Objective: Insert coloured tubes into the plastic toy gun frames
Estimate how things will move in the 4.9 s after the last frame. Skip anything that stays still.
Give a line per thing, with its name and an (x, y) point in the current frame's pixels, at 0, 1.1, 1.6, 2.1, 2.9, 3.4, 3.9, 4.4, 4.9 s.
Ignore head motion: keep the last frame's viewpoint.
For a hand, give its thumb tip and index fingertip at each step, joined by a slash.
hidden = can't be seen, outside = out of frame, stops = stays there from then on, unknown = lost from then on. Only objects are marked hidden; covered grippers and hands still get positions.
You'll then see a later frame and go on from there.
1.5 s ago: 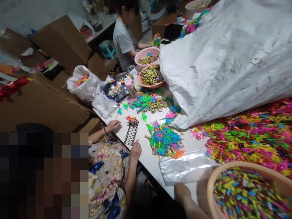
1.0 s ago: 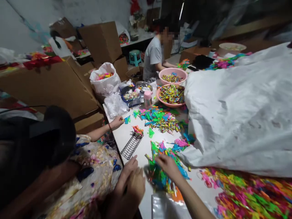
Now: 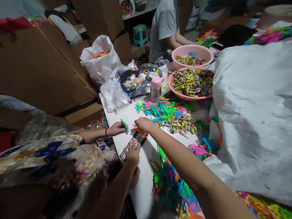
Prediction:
bunch of orange and pink toy guns: (140, 131) (141, 133) (143, 130) (144, 130) (180, 130) (166, 201) (150, 198) outside outside
left hand: (138, 150)/(139, 142) (141, 140)/(141, 135) (141, 140)/(142, 134) (141, 131)/(141, 129) (144, 135)/(143, 130) (159, 199)/(157, 181) outside unknown
right hand: (139, 125)/(137, 125) (140, 126)/(141, 126) (140, 121)/(140, 121) (142, 127)/(141, 129) (168, 136)/(166, 136) outside (177, 163)/(180, 165) outside unknown

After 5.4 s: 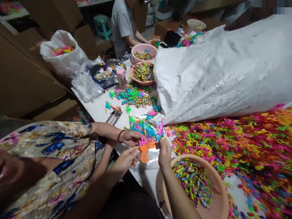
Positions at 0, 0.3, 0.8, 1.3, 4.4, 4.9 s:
bunch of orange and pink toy guns: (145, 148) (142, 146) (133, 141) (131, 145) (119, 143) (130, 135)
pink and blue toy gun frames: (160, 130) (163, 132) (154, 131) (151, 131) hidden hidden
left hand: (141, 150)/(144, 149) (138, 148)/(139, 150) (129, 145)/(132, 145) (126, 151)/(126, 146) (122, 146)/(125, 142) unknown
right hand: (162, 139)/(160, 146) (157, 140)/(158, 140) (153, 139)/(152, 140) (147, 140)/(147, 137) (128, 152)/(126, 157) (125, 145)/(126, 149)

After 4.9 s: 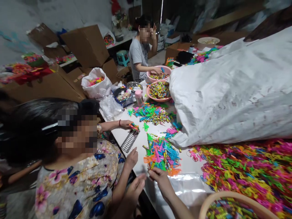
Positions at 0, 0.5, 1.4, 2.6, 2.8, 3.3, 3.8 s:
bunch of orange and pink toy guns: (153, 158) (160, 132) (149, 163) (152, 173) (151, 175) stops
right hand: (149, 170)/(149, 174) (154, 139)/(156, 142) (147, 179)/(149, 181) (164, 218)/(160, 209) (165, 211)/(162, 202) (164, 206)/(161, 200) (163, 204)/(159, 199)

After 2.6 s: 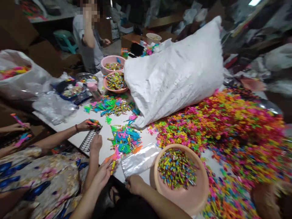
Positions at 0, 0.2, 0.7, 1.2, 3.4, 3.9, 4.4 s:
bunch of orange and pink toy guns: (113, 158) (114, 160) (114, 161) (113, 160) (106, 155) stops
left hand: (114, 159)/(114, 157) (113, 162)/(114, 160) (112, 160)/(112, 160) (112, 160)/(112, 160) (110, 156)/(109, 155) (110, 156)/(109, 156) (109, 159)/(108, 159)
right hand: (128, 187)/(125, 182) (129, 181)/(127, 177) (128, 178)/(126, 176) (127, 178)/(125, 176) (127, 137)/(128, 139) (127, 139)/(127, 141) (128, 136)/(129, 138)

